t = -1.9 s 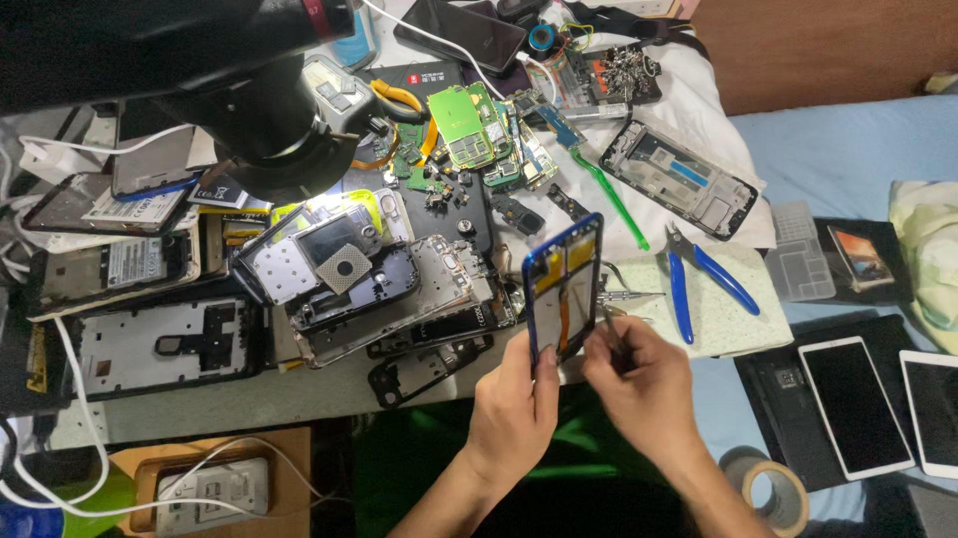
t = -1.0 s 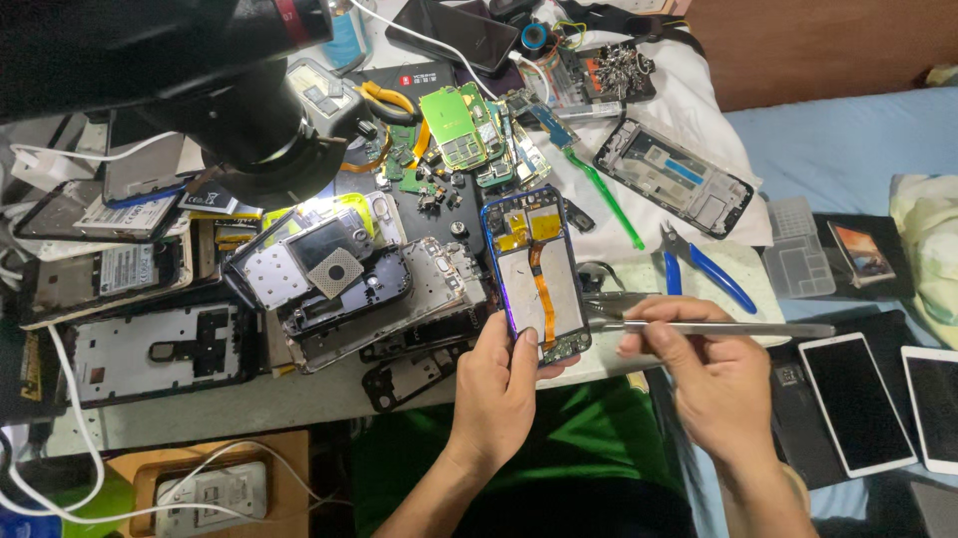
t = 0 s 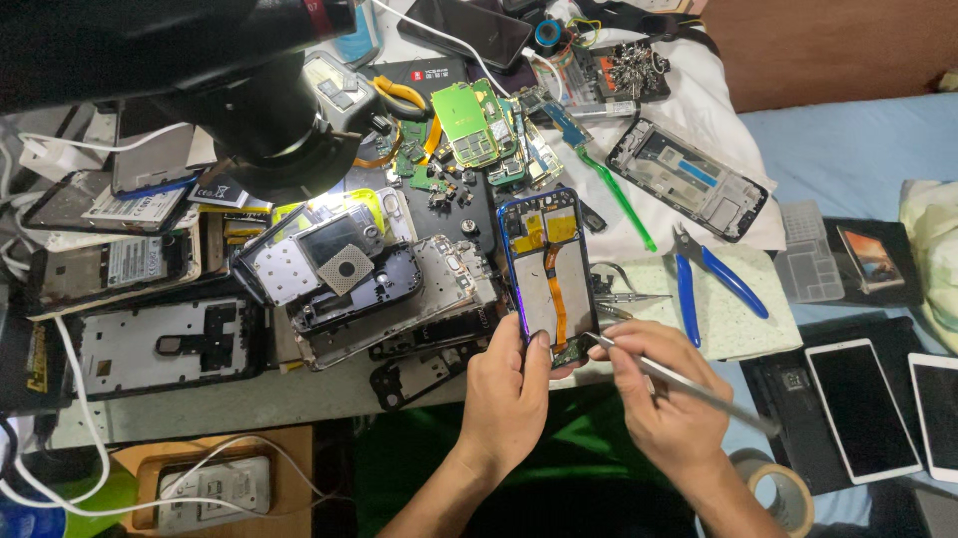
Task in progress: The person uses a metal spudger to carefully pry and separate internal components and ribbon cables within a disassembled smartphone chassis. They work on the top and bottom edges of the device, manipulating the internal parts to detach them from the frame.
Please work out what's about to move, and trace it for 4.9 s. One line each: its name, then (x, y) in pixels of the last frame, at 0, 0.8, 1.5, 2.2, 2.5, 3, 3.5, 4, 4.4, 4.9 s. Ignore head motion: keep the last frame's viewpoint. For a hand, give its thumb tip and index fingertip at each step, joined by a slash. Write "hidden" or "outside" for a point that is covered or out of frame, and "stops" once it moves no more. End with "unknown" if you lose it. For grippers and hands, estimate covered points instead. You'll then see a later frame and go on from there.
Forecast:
blue smartphone chassis with orange ribbon cable: (548, 279) (552, 280) (562, 282) (555, 276) (553, 272) (550, 270) (548, 266) (545, 267) (546, 268) (580, 285)
flat metal spudger: (683, 383) (666, 387) (653, 284) (644, 352) (612, 318) (640, 375) (649, 379) (620, 428) (621, 429) (711, 353)
small green circuit board: (570, 351) (573, 349) (576, 349) (583, 342) (581, 340) (615, 356) (589, 365) (602, 355) (598, 358) (646, 310)
left hand: (545, 333)/(557, 322) (551, 343)/(550, 331) (552, 342)/(552, 322) (563, 340)/(561, 314) (564, 335)/(560, 314) (561, 334)/(559, 310) (559, 336)/(554, 313) (559, 335)/(556, 310) (560, 337)/(555, 311) (573, 353)/(569, 327)
right hand: (616, 351)/(618, 338) (608, 349)/(616, 339) (603, 312)/(599, 313) (660, 303)/(638, 326) (602, 351)/(600, 327) (637, 364)/(619, 344) (612, 373)/(614, 350) (621, 386)/(616, 364) (611, 372)/(629, 365) (681, 318)/(679, 300)

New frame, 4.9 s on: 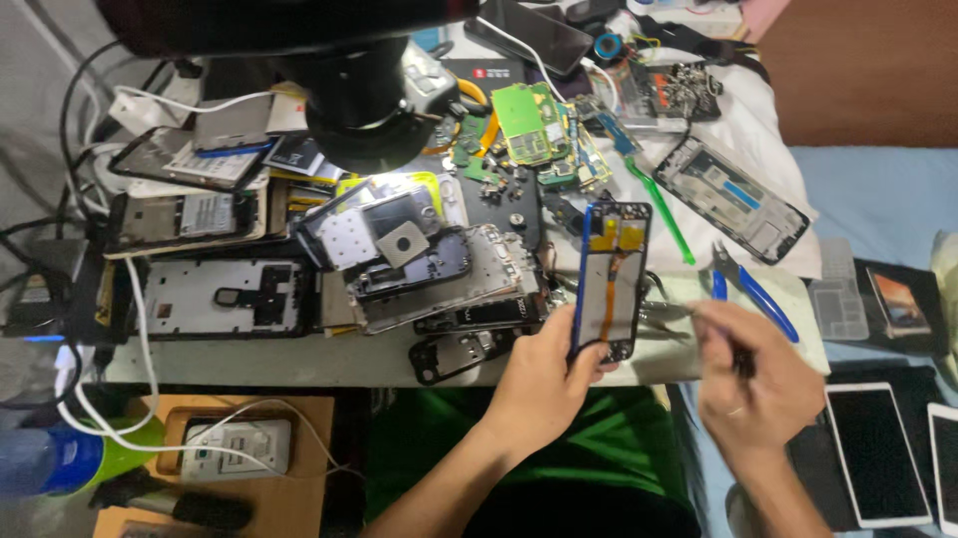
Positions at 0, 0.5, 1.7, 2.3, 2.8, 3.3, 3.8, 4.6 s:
blue smartphone chassis with orange ribbon cable: (611, 282) (602, 287) (616, 274) (620, 288) (623, 315) (620, 335) (621, 341) (615, 344)
flat metal spudger: (738, 354) (510, 128) (720, 270) (706, 273) (695, 334) (704, 344) (703, 369) (686, 357)
left hand: (601, 346)/(597, 322) (591, 347)/(593, 320) (599, 334)/(604, 307) (577, 323)/(604, 305) (577, 335)/(609, 331) (585, 333)/(590, 298) (582, 333)/(584, 313) (596, 354)/(591, 321)
right hand: (710, 319)/(710, 302) (510, 147)/(502, 137) (670, 285)/(672, 272) (648, 273)/(646, 267) (647, 318)/(653, 325) (647, 340)/(643, 332) (644, 353)/(658, 360) (639, 353)/(632, 342)

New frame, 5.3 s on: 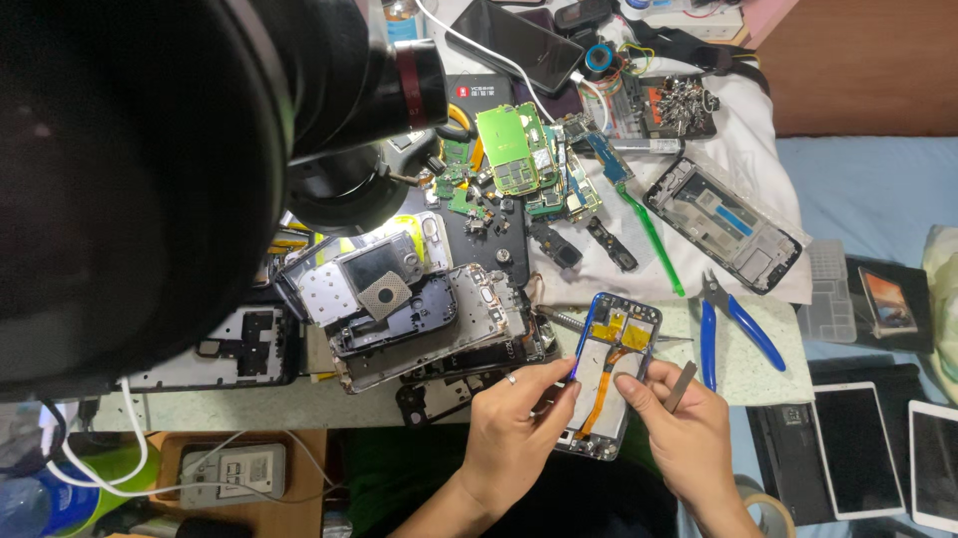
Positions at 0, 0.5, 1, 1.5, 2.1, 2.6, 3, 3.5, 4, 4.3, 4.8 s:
blue smartphone chassis with orange ribbon cable: (608, 377) (609, 378) (608, 382) (609, 383) (606, 396) (605, 396) (603, 397) (604, 398) (610, 405) (608, 406) (602, 401)
flat metal spudger: (677, 395) (681, 396) (733, 385) (775, 363) (709, 378) (697, 377) (688, 378) (696, 411) (687, 441) (668, 449) (661, 445)
right hand: (625, 382)/(621, 369) (628, 387)/(624, 373) (684, 373)/(678, 363) (774, 349)/(708, 354) (657, 370)/(655, 358) (636, 370)/(646, 358) (631, 372)/(640, 352) (630, 388)/(637, 362) (612, 400)/(634, 381) (604, 401)/(623, 384) (601, 401)/(615, 387)

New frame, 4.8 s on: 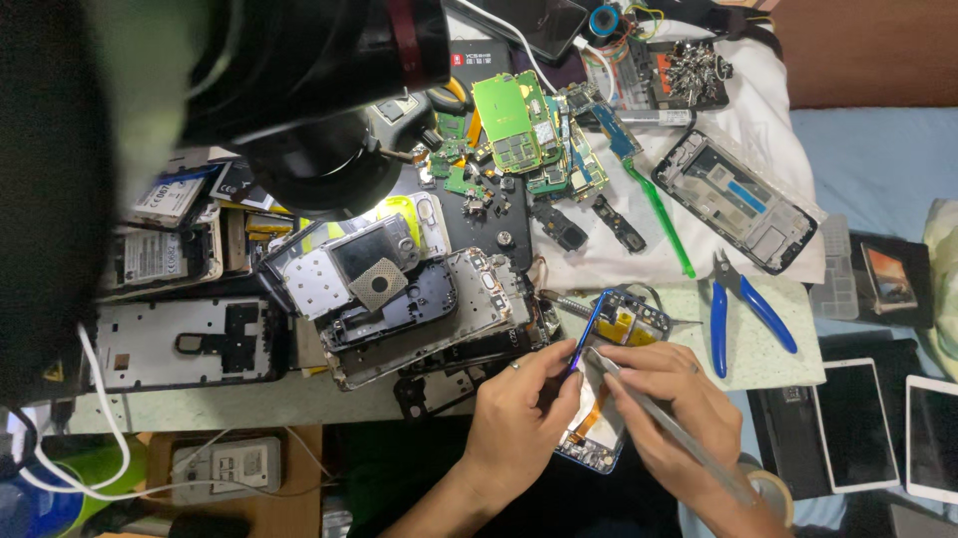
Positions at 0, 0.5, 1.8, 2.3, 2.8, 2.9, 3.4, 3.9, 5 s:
blue smartphone chassis with orange ribbon cable: (608, 381) (612, 380) (618, 377) (616, 380) (614, 392) (615, 395) (618, 400) (620, 401) (613, 368)
flat metal spudger: (674, 427) (716, 392) (730, 361) (726, 357) (725, 372) (726, 374) (736, 349) (728, 347) (662, 327)
left hand: (577, 379)/(569, 342) (583, 380)/(578, 346) (586, 384)/(587, 348) (586, 383)/(589, 349) (580, 380)/(584, 348) (578, 379)/(581, 352) (579, 380)/(584, 352) (581, 378)/(586, 352) (597, 381)/(588, 339)
right hand: (609, 382)/(624, 368) (648, 352)/(667, 338) (663, 348)/(667, 338) (663, 346)/(667, 338) (653, 354)/(663, 344) (655, 355)/(666, 348) (659, 339)/(667, 334) (652, 337)/(660, 331) (622, 342)/(632, 317)

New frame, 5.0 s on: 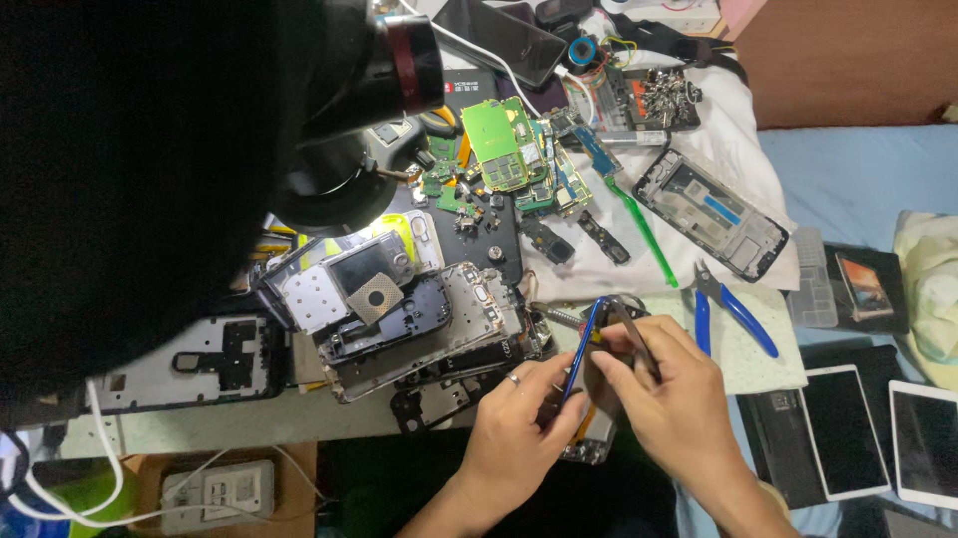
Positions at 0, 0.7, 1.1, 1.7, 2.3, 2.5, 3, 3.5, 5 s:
flat metal spudger: (638, 342) (633, 329) (649, 326) (642, 332) (638, 334) (640, 335) (598, 365) (592, 380) (632, 335)
right hand: (602, 358)/(610, 334) (593, 355)/(599, 340) (602, 338)/(606, 331) (596, 350)/(601, 332) (594, 349)/(602, 339) (598, 342)/(610, 320) (592, 346)/(605, 328) (589, 353)/(605, 332) (592, 345)/(600, 340)

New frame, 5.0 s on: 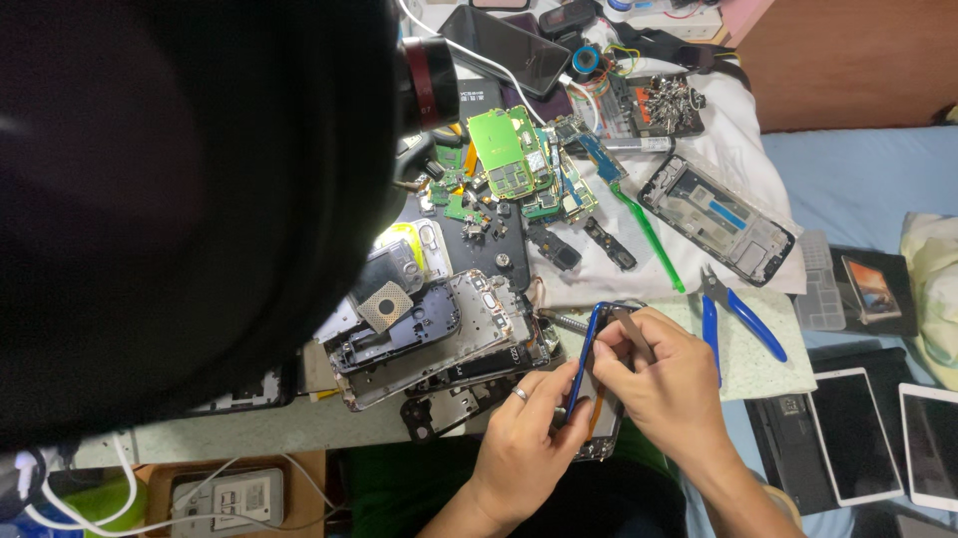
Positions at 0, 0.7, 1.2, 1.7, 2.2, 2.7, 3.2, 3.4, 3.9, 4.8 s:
blue smartphone chassis with orange ribbon cable: (597, 383) (596, 381) (597, 382) (595, 383) (605, 381) (600, 381) (605, 390) (601, 390) (596, 435) (591, 427)
flat metal spudger: (638, 341) (644, 351) (651, 357) (643, 364) (708, 322) (706, 374) (695, 404) (681, 394) (689, 325) (613, 299)
left hand: (587, 405)/(576, 361) (586, 403)/(575, 359) (588, 404)/(577, 362) (585, 401)/(577, 364) (583, 401)/(575, 362) (579, 394)/(568, 356) (572, 390)/(571, 359) (569, 392)/(570, 360) (567, 424)/(568, 402) (569, 495)/(560, 403)
right hand: (597, 351)/(605, 346) (597, 352)/(606, 353) (600, 356)/(608, 357) (598, 363)/(603, 358) (649, 337)/(641, 334) (660, 378)/(662, 366) (636, 415)/(645, 390) (629, 411)/(637, 399) (689, 346)/(685, 321) (614, 352)/(633, 345)

